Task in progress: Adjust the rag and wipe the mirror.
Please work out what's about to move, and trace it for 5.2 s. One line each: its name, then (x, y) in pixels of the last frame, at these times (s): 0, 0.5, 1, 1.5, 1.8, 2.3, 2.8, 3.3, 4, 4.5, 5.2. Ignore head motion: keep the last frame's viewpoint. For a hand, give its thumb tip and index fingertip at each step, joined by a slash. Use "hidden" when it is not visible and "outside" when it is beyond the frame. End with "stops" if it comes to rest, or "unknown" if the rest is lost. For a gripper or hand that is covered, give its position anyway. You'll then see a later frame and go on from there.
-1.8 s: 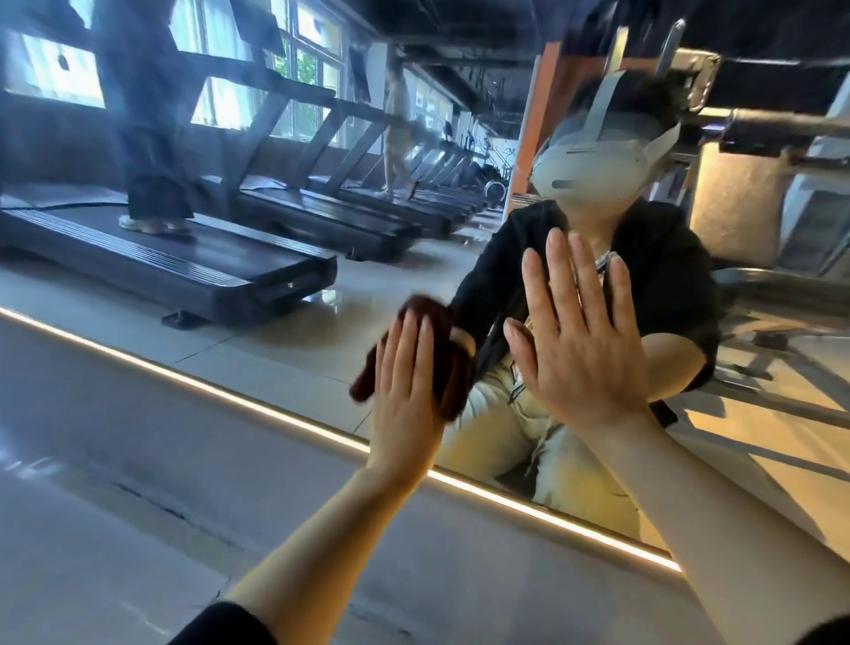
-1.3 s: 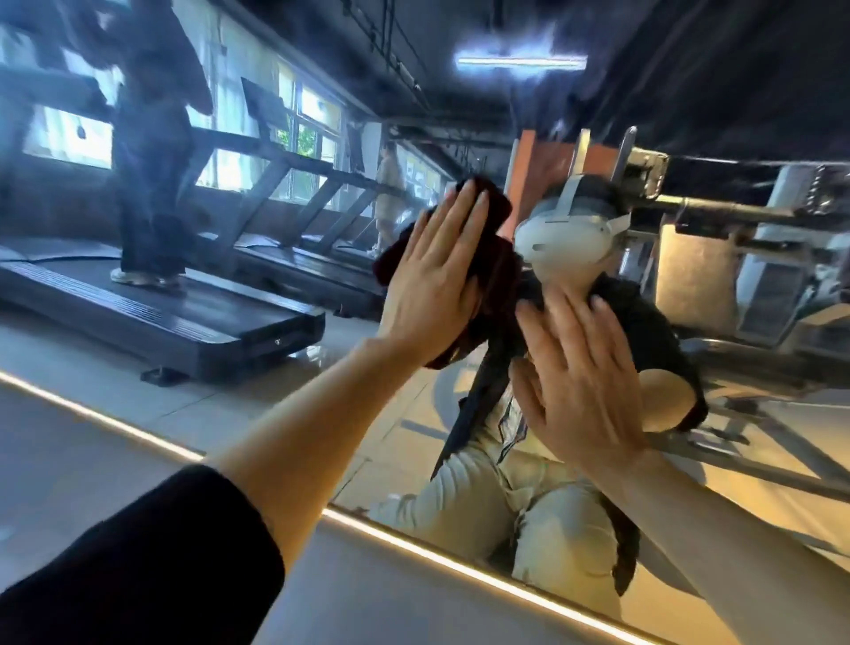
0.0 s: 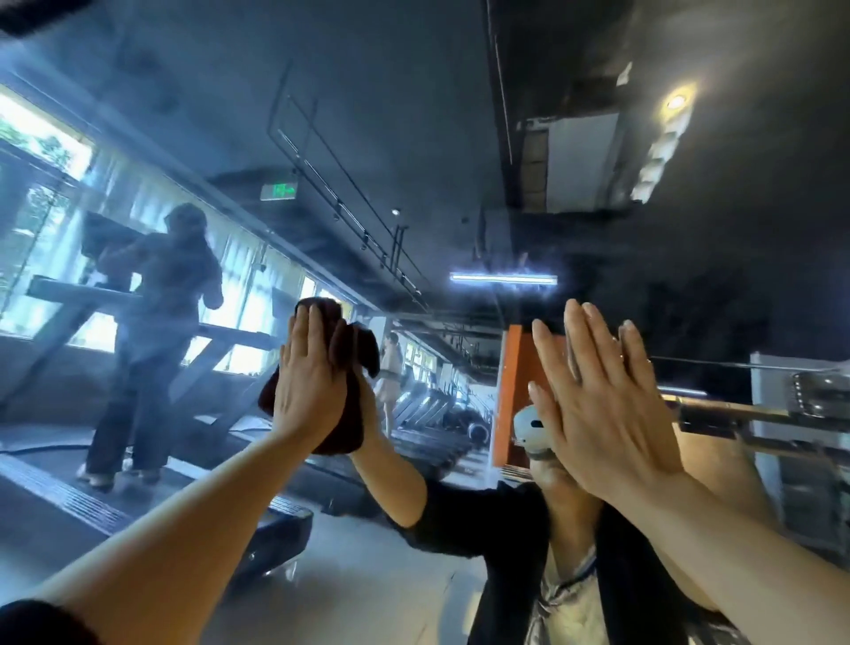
dark maroon rag: (323, 376) (546, 276) (776, 289) (560, 343) (550, 340) (619, 216) (684, 303) (556, 420) (573, 405) outside outside
left hand: (334, 346)/(308, 302) (582, 242)/(559, 197) (828, 281)/(819, 213) (589, 336)/(574, 285) (584, 327)/(564, 278) (649, 199)/(637, 146) (729, 304)/(714, 249) (588, 425)/(564, 363) (592, 389)/(574, 333) outside/(618, 575) outside/(653, 639)
right hand: (540, 374)/(552, 322) (612, 411)/(608, 354) (823, 477)/(824, 403) (748, 479)/(832, 415) (733, 481)/(812, 423) (763, 379)/(785, 323) (738, 444)/(787, 376) (701, 468)/(779, 401) (712, 489)/(775, 417) (707, 490)/(781, 415) (732, 540)/(756, 450)

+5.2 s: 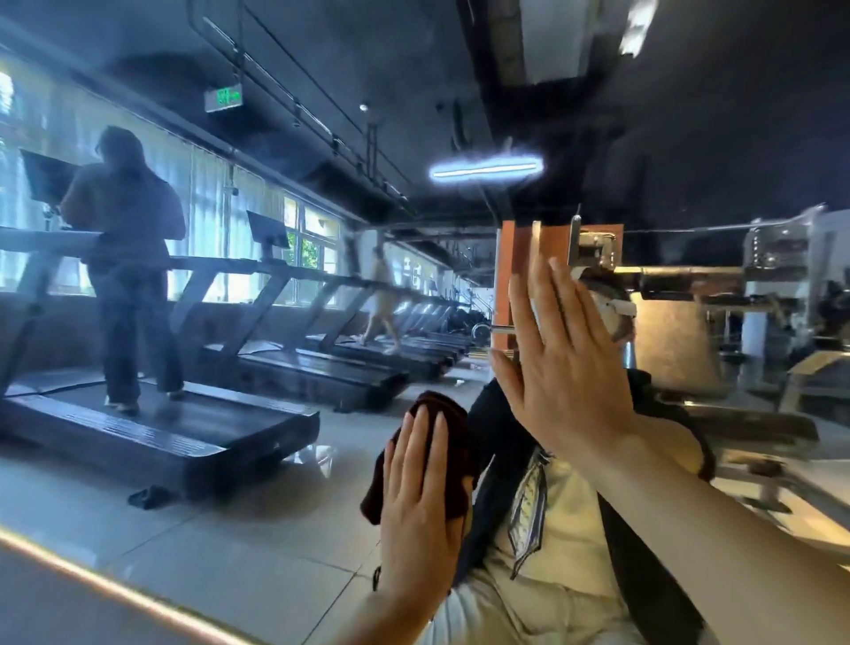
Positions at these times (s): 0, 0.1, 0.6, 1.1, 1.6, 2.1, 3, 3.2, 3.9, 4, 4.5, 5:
dark maroon rag: (421, 463) (434, 416) (476, 398) (498, 228) (533, 250) (538, 279) outside (772, 50) (710, 222) (650, 260) (766, 189) (681, 534)
left hand: (467, 475)/(441, 417) (470, 418)/(446, 361) (514, 416)/(499, 349) (527, 214)/(499, 155) (567, 271)/(570, 184) (576, 313)/(585, 232) outside (832, 29)/outside (748, 249)/(769, 158) (681, 281)/(688, 206) (818, 185)/(818, 107) (702, 569)/(735, 488)
right hand: (493, 339)/(522, 269) (554, 345)/(562, 277) (617, 319)/(616, 256) (613, 323)/(616, 260) (651, 271)/(663, 216) (677, 221)/(725, 151) (766, 234)/(780, 162) (825, 215)/outside (815, 249)/outside (807, 276)/outside (817, 321)/(847, 252) (828, 414)/outside

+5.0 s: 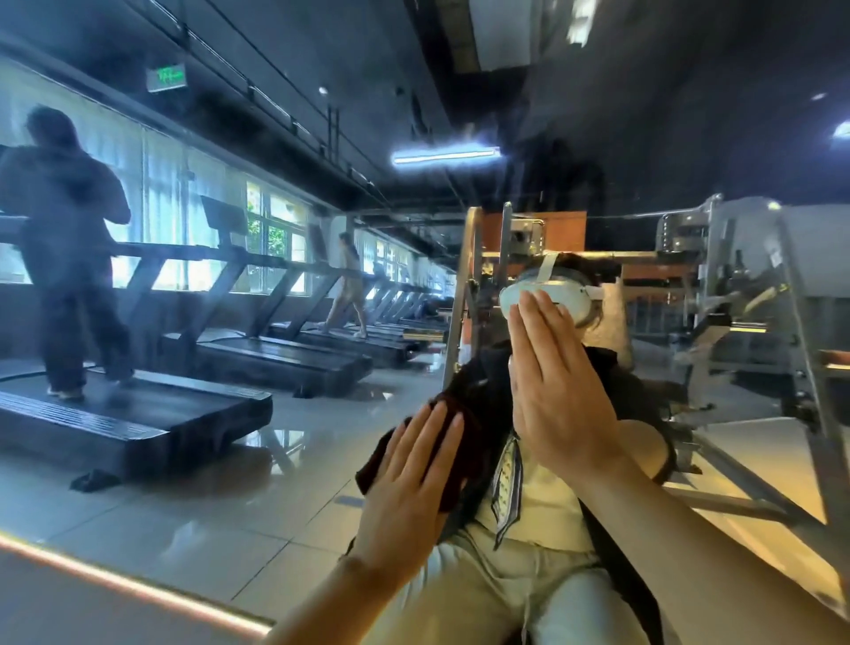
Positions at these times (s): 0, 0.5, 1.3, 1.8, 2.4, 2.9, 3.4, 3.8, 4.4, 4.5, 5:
dark maroon rag: (425, 455) (464, 497) (357, 529) (468, 528) (501, 384) (508, 364) (506, 318) (481, 204) (291, 404) (306, 478) (243, 468)
left hand: (452, 484)/(455, 415) (490, 529)/(494, 465) (395, 539)/(372, 485) (488, 567)/(465, 460) (433, 511)/(416, 430) (452, 538)/(427, 439) (428, 453)/(410, 380) (396, 403)/(374, 344) (336, 532)/(274, 471) (330, 562)/(265, 494) (260, 588)/(223, 531)
right hand: (521, 356)/(522, 301) (534, 353)/(530, 314) (424, 486)/(424, 448) (459, 485)/(481, 431) (488, 415)/(482, 393) (494, 387)/(493, 369) (487, 340)/(486, 299) (460, 201)/(466, 168) (299, 432)/(282, 417) (319, 500)/(297, 495) (245, 503)/(231, 481)

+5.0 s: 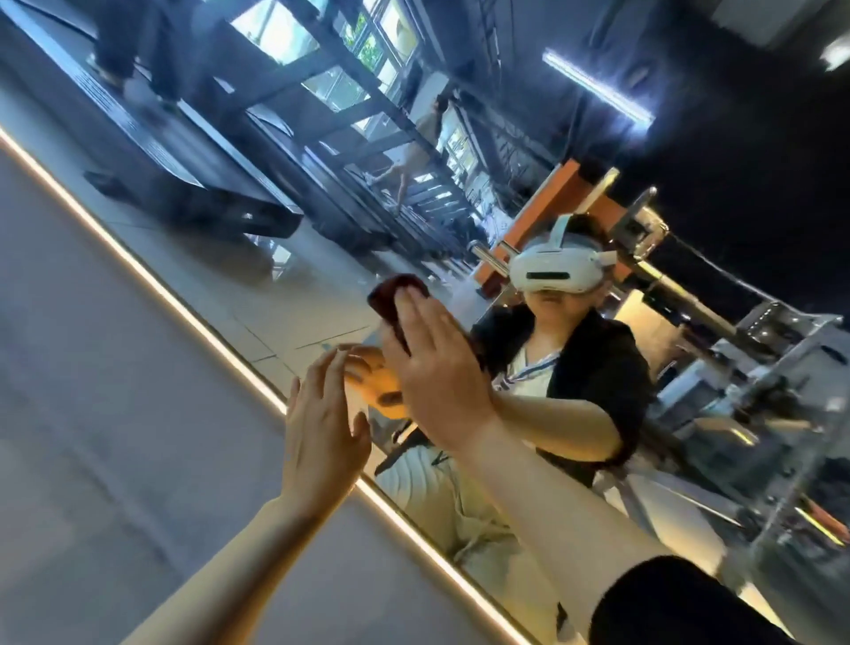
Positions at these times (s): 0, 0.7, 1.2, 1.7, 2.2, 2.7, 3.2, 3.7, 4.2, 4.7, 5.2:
dark maroon rag: (409, 317) (452, 470) (653, 487) (835, 578) outside outside outside outside outside outside outside
left hand: (356, 427)/(347, 357) (387, 538)/(394, 452) (459, 618)/(480, 531) outside/(629, 585) (823, 538)/outside outside outside outside outside (783, 234)/(827, 161) (753, 184)/(746, 116)
right hand: (399, 352)/(388, 320) (443, 497)/(428, 465) (642, 504)/(638, 463) (808, 593)/(817, 548) outside outside outside outside outside outside (812, 77)/(849, 13)

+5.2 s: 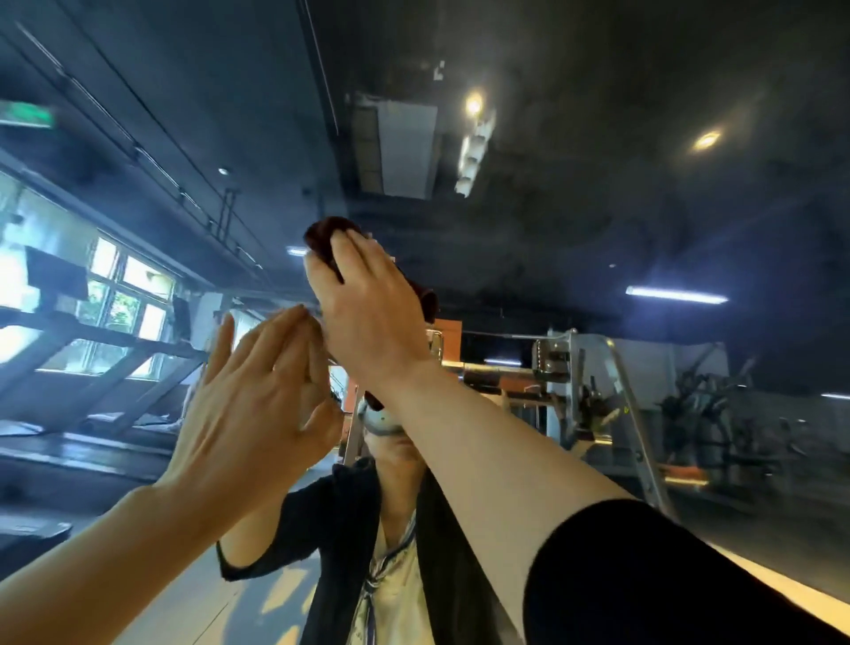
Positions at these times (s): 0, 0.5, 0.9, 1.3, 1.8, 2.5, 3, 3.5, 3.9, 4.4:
dark maroon rag: (359, 279) (716, 279) outside (500, 321) (410, 318) outside (793, 470) outside (778, 544) outside
left hand: (333, 395)/(313, 336) (598, 400)/(583, 326) (661, 444)/(621, 366) (476, 459)/(427, 387) (379, 487)/(359, 389) (621, 581)/(633, 462) (661, 597)/(641, 483) outside/(660, 587) outside/(669, 609) outside
right hand: (339, 294)/(329, 254) (694, 258)/(694, 225) outside (470, 337)/(478, 283) (396, 342)/(382, 300) outside (762, 474)/(748, 432) outside (757, 558)/(739, 513) (830, 597)/(810, 545)

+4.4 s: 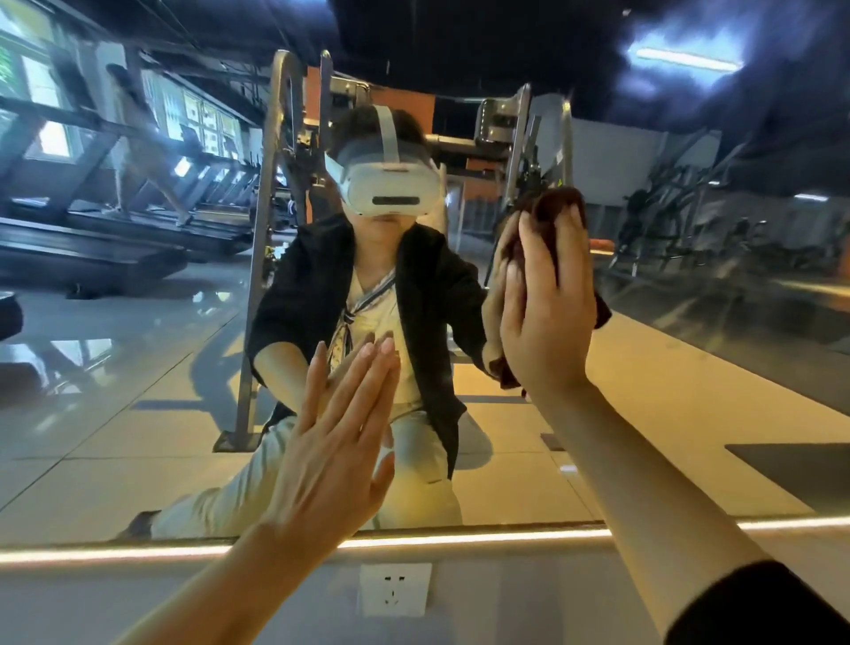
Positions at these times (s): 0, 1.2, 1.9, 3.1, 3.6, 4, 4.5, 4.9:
dark maroon rag: (552, 266) (648, 418) (538, 380) (590, 385) (656, 331) (699, 328) (744, 272) (755, 188)
left hand: (393, 431)/(385, 350) (445, 551)/(401, 462) (459, 530)/(407, 450) (518, 504)/(463, 413) (544, 501)/(507, 401) (620, 335)/(618, 246) (666, 273)/(636, 196) (641, 280)/(630, 205)
right hand: (521, 259)/(529, 219) (626, 434)/(609, 400) (525, 396)/(500, 368) (574, 408)/(574, 366) (618, 345)/(638, 296) (654, 341)/(657, 296) (710, 290)/(713, 242) (713, 192)/(733, 139)

